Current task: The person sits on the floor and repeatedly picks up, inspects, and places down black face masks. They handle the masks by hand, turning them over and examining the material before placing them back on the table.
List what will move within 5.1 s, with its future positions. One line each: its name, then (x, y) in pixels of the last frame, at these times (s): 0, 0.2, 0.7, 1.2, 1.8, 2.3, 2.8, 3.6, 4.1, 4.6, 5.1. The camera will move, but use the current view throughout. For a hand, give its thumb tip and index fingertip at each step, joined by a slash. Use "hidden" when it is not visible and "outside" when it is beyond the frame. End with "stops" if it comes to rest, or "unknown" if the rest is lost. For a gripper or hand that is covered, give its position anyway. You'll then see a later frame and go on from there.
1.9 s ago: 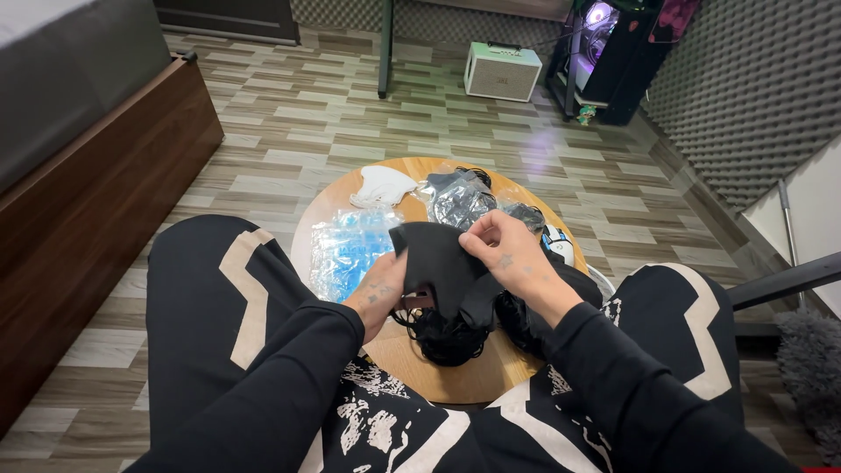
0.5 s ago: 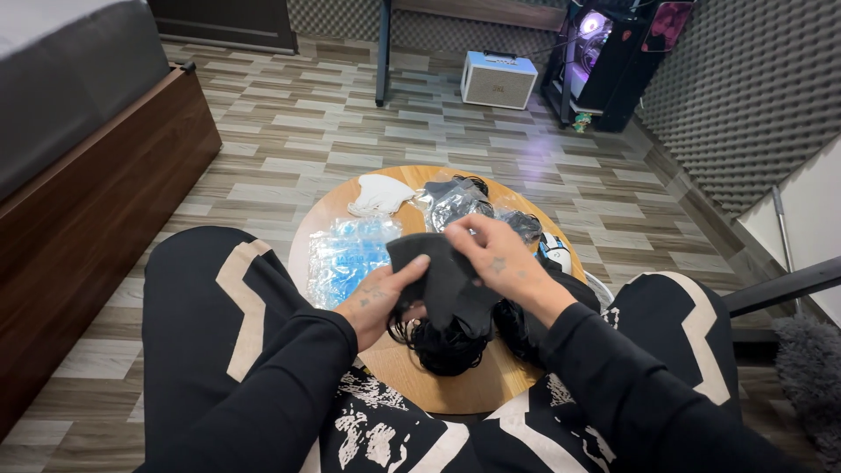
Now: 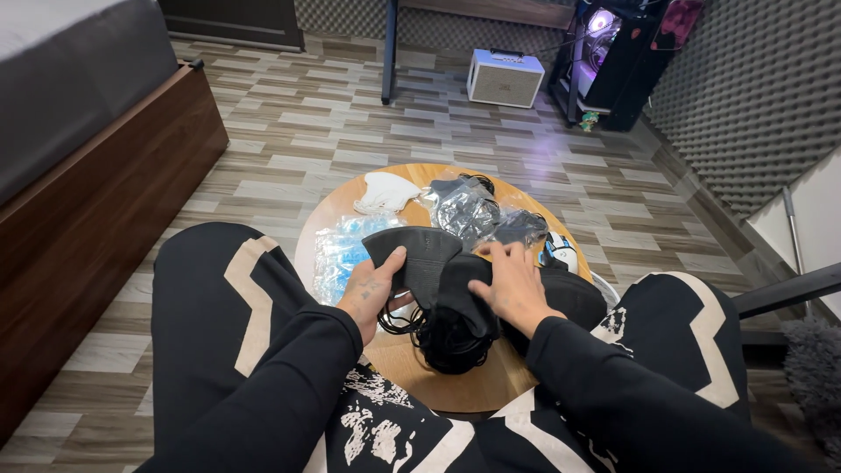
stack of black face masks: (414, 258) (415, 258) (417, 260) (415, 254) (425, 267) (439, 274) (451, 273) (441, 264) (416, 253) stops
black face mask: (467, 284) (467, 284) (474, 274) (491, 297) (446, 275) (446, 274) (451, 273) (441, 264) hidden hidden hidden
black face mask: hidden hidden hidden hidden hidden hidden hidden hidden (461, 286) (466, 282) (484, 258)
left hand: (408, 244)/(409, 262) (410, 245)/(408, 263) (410, 246)/(408, 263) (407, 241)/(407, 259) (433, 263)/(436, 279) (420, 231)/(449, 258) (415, 231)/(425, 235) (450, 249)/(452, 268) (411, 241)/(411, 257) (410, 243)/(411, 256) (408, 238)/(407, 250)
right hand: (472, 284)/(485, 255) (471, 286)/(484, 259) (490, 255)/(495, 249) (509, 264)/(498, 258) (461, 250)/(466, 244) (464, 245)/(471, 238) (467, 248)/(458, 252) (456, 227)/(448, 230) (469, 283)/(480, 259) (477, 271)/(491, 257) (519, 224)/(512, 220)

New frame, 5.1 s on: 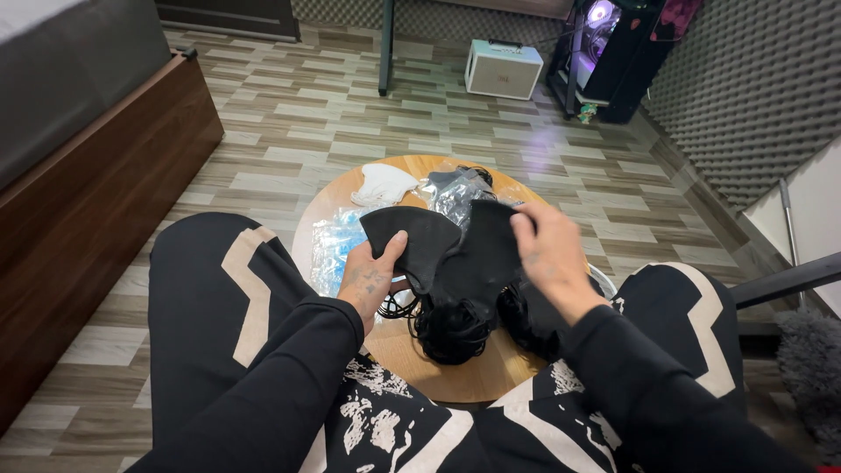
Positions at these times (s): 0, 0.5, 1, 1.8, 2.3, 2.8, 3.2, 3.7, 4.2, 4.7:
stack of black face masks: (414, 239) (411, 235) (430, 257) (447, 259) (442, 260) (420, 247) (420, 249) (421, 250) (420, 250) (418, 242)
black face mask: (484, 250) (448, 273) (438, 258) (447, 259) (442, 260) hidden hidden hidden hidden hidden
black face mask: hidden hidden hidden hidden hidden (466, 279) (466, 279) (475, 264) (486, 259) (472, 296)
left hand: (408, 229)/(406, 242) (425, 234)/(421, 247) (440, 233)/(447, 251) (413, 220)/(418, 213) (438, 227)/(440, 235) (415, 235)/(412, 249) stops
right hand: (519, 216)/(512, 212) (459, 249)/(461, 244) (453, 229)/(461, 227) (465, 235)/(455, 239) (460, 231)/(452, 236) (474, 250)/(479, 236) (468, 281)/(481, 252) (487, 246)/(488, 240) (503, 231)/(493, 221) (483, 258)/(472, 258)

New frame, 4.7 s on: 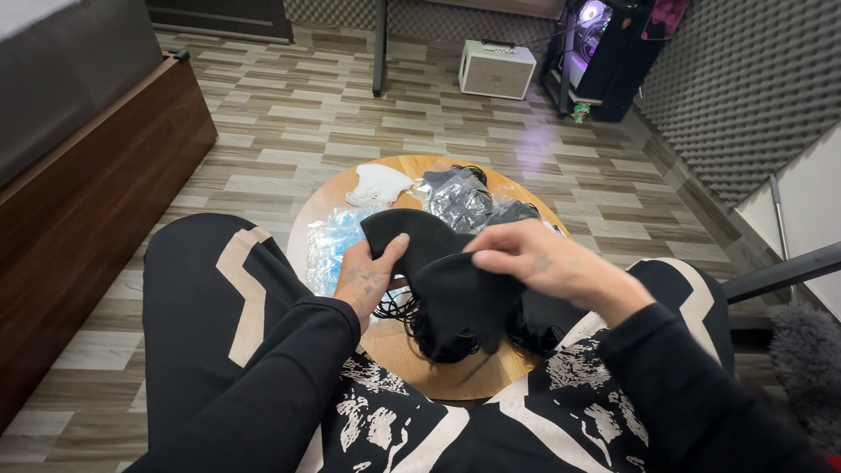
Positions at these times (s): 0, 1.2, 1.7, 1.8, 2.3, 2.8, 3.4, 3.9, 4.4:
stack of black face masks: (411, 239) (435, 261) (437, 261) (437, 259) (412, 247) (417, 250) (417, 250) (415, 242) (420, 255)
black face mask: (465, 292) (436, 263) (436, 261) (437, 259) hidden hidden hidden hidden hidden
black face mask: hidden hidden hidden hidden (462, 277) (465, 265) (486, 241) (465, 291) (432, 262)
left hand: (412, 231)/(406, 243) (424, 223)/(422, 235) (403, 217)/(409, 215) (404, 214)/(411, 216) (408, 234)/(401, 247) (412, 237)/(406, 248) (408, 238)/(404, 250) (422, 239)/(415, 250) (436, 246)/(432, 258)
right hand: (476, 253)/(465, 254) (448, 231)/(447, 230) (454, 236)/(450, 247) (453, 233)/(450, 244) (459, 228)/(463, 232) (468, 271)/(481, 239) (507, 214)/(509, 210) (470, 266)/(469, 268) (447, 232)/(457, 231)

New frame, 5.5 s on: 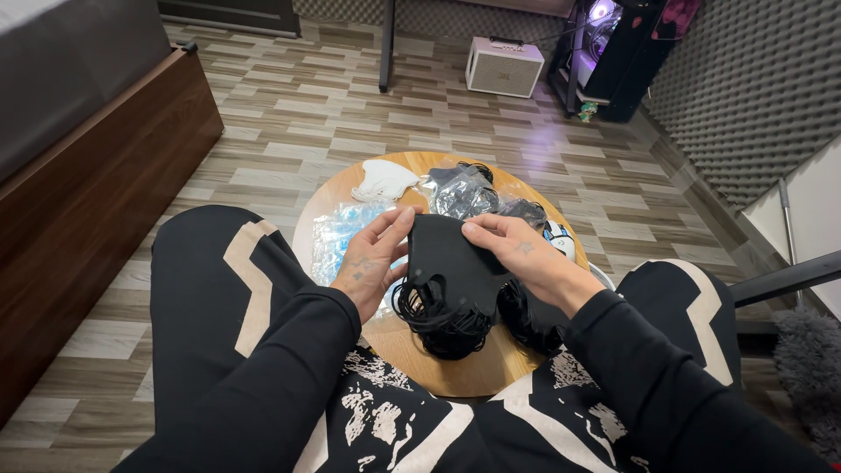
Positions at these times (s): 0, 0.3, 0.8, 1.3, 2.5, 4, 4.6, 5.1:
stack of black face masks: (448, 256) (446, 256) (434, 249) (422, 241) (419, 236) (442, 253) (444, 254) (418, 244)
black face mask: hidden hidden hidden (467, 273) (495, 288) (442, 253) (444, 254) (418, 244)
left hand: (413, 213)/(421, 210) (410, 210)/(420, 210) (437, 240)/(433, 256) (419, 234)/(419, 249) (417, 231)/(415, 244) (416, 204)/(422, 209) (419, 204)/(426, 223) (418, 232)/(411, 246)
right hand: (467, 229)/(457, 234) (462, 233)/(453, 236) (459, 215)/(457, 220) (468, 271)/(483, 244) (510, 259)/(503, 258) (462, 219)/(454, 226) (467, 220)/(453, 228) (470, 235)/(472, 228)

